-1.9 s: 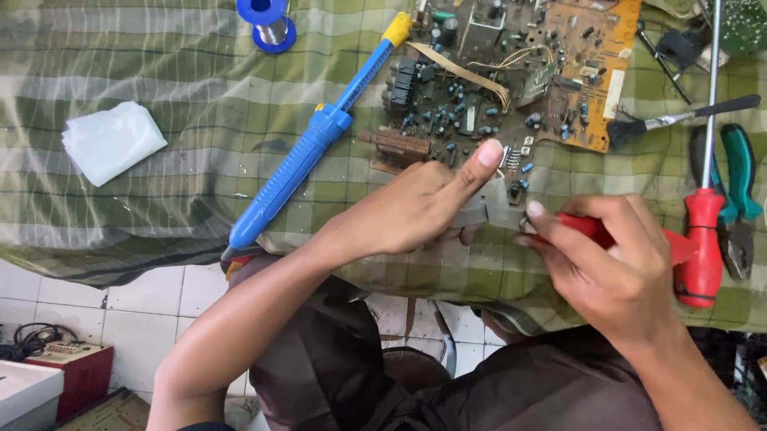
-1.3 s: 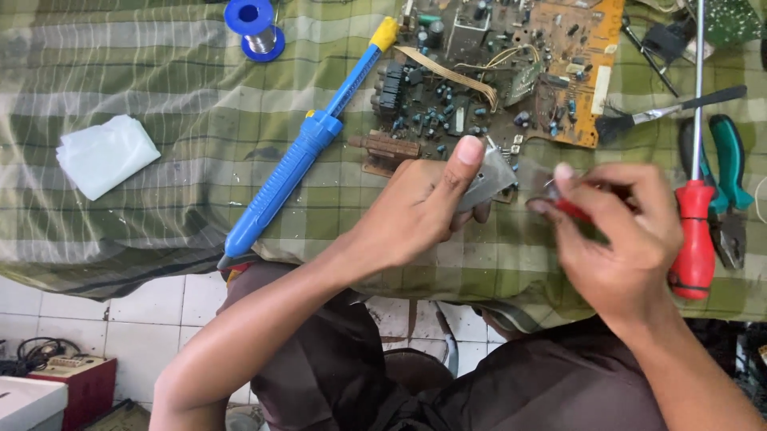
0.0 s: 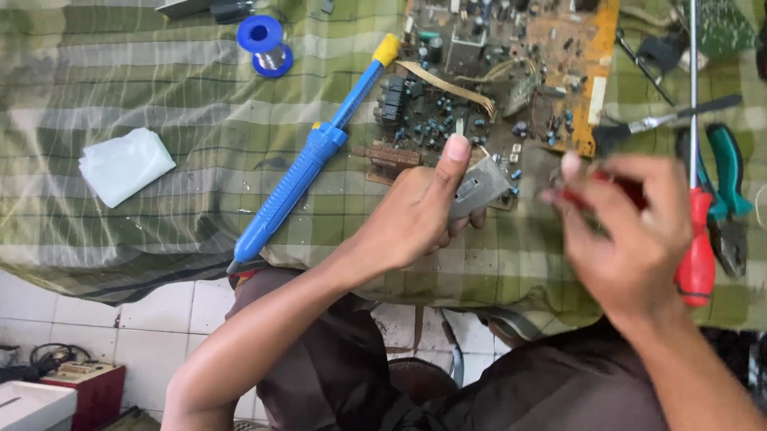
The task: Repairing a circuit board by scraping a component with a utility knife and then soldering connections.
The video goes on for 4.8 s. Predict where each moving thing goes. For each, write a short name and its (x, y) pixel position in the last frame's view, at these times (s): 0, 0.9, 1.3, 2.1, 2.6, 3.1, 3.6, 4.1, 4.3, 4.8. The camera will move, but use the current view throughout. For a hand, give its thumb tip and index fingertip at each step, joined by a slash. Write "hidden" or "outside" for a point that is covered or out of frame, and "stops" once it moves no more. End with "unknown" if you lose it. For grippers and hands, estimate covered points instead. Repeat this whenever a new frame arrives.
red utility knife: (605, 192) (657, 221) (594, 241) (592, 250) (559, 244) (571, 207) (562, 208) stops
bent metal heat sink plate: (477, 188) (506, 225) (490, 230) (467, 232) (461, 227) (475, 233) (474, 228) (478, 222) stops
left hand: (456, 142)/(472, 239) (501, 279)/(496, 189) (462, 265)/(450, 213) (462, 257)/(461, 208) (432, 219)/(461, 186) (404, 207)/(483, 185) (424, 191)/(475, 184) (440, 188)/(489, 171) (441, 188)/(487, 171) (447, 187)/(486, 169)
right hand: (552, 179)/(577, 171) (598, 214)/(637, 188) (571, 240)/(575, 218) (571, 262)/(590, 227) (539, 247)/(531, 243) (524, 225)/(523, 230) (522, 224)/(521, 232) (523, 214)/(527, 231) (519, 222)/(527, 234) (524, 214)/(530, 231)

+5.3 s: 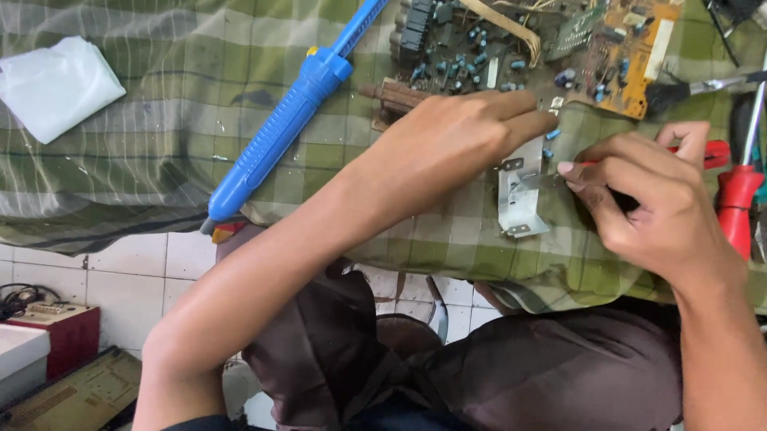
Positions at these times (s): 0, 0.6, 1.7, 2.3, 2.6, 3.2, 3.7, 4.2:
red utility knife: (623, 166) (631, 163) (658, 158) (662, 160) (666, 156) (660, 165) (684, 158) (681, 159)
bent metal heat sink plate: (521, 189) (525, 196) (551, 172) (563, 171) (563, 171) (566, 177) (564, 173) (561, 171)
left hand: (471, 137)/(534, 127) (494, 144)/(535, 136) (546, 111)/(557, 114) (555, 104)/(562, 115) (560, 108)/(569, 109) (558, 107)/(563, 113) (557, 104)/(560, 111) (548, 106)/(570, 104)
right hand: (578, 172)/(572, 187) (590, 163)/(578, 182) (597, 157)/(593, 188) (594, 161)/(600, 193) (602, 158)/(604, 188) (607, 169)/(602, 199) (607, 158)/(606, 179) (611, 157)/(607, 182)

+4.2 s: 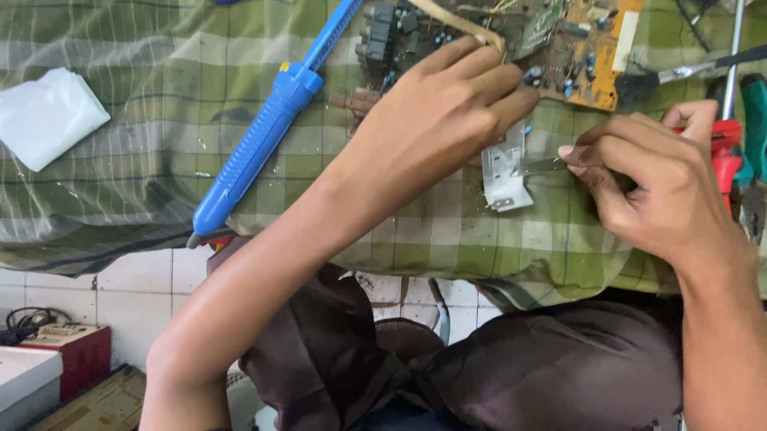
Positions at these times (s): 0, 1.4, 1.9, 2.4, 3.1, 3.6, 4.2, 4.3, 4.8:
red utility knife: (641, 147) outside (719, 130) (664, 127) (739, 165) (552, 64) outside outside outside
bent metal heat sink plate: (505, 168) (556, 104) outside outside outside stops
small white IC chip: hidden hidden (491, 120) (491, 120) (491, 120) (488, 122) (484, 125) (453, 124) hidden
left hand: (501, 105)/(521, 102) (512, 142)/(517, 110) outside outside (568, 117)/(542, 41) (540, 140)/(522, 114) outside unknown
right hand: (575, 150)/(574, 174) (766, 119)/outside unknown

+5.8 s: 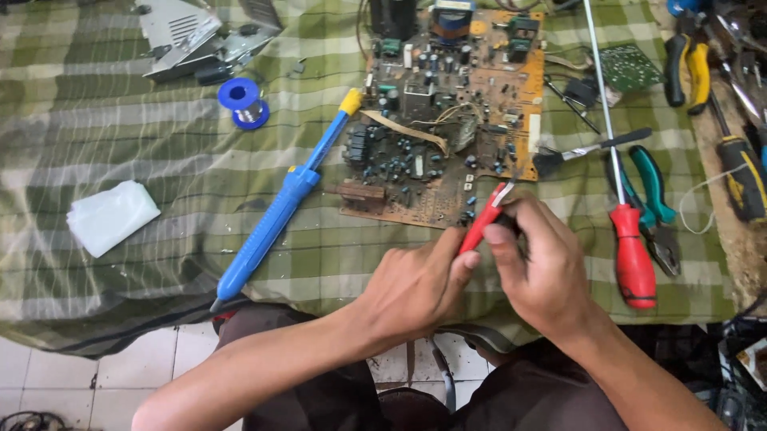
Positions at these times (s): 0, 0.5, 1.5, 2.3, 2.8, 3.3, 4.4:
red utility knife: (484, 218) (476, 202) (544, 178) (706, 175) stops
long red-handled screwdriver: (624, 218) (624, 218) (624, 218) (628, 221) (749, 202) (681, 201) (686, 198)
left hand: (474, 262)/(465, 249) (455, 235)/(461, 259) (462, 252)/(462, 204) (413, 173)/(397, 157) (380, 166)/(361, 155) (358, 157)/(338, 142) (316, 139)/(306, 132)
right hand: (487, 227)/(492, 225) (464, 244)/(481, 228) (547, 207)/(536, 215) (610, 220)/(659, 229) (736, 202)/(730, 235) (675, 191)/(698, 174) (403, 110)/(404, 98)

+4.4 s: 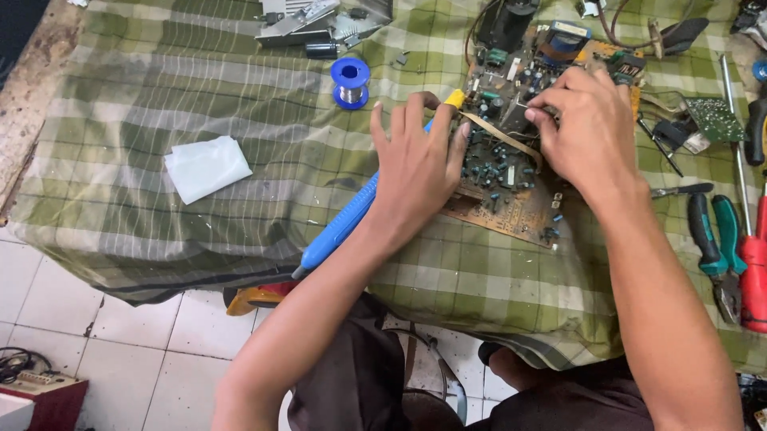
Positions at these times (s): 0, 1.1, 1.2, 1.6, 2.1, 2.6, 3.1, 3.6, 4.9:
large circuit board: (539, 132) (715, 59) (734, 51) (740, 38) (723, 77) (640, 128) (687, 93) (657, 160) (610, 159)
left hand: (463, 128)/(447, 120) (516, 168)/(488, 125) (547, 184)/(526, 169) (586, 163)/(598, 210) outside outside outside/(759, 95) (564, 282)/(645, 158) (422, 241)/(423, 143)

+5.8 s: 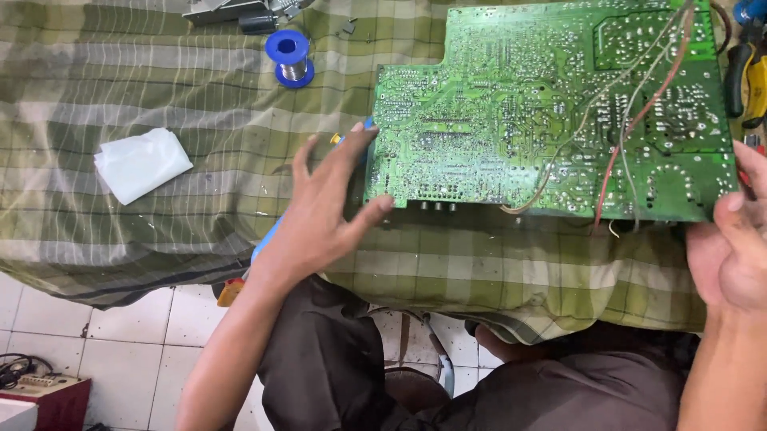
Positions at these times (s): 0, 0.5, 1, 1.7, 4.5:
blue spool of solder wire: (290, 59) (294, 64) (314, 42) (477, 202) (443, 139)
left hand: (390, 198)/(374, 130) (323, 87)/(282, 20) (333, 50)/(320, 9) (504, 221)/(510, 149) (458, 175)/(449, 98)
right hand: (730, 198)/(719, 140) outside (635, 203)/(651, 161) (617, 215)/(626, 172) outside/(747, 232)

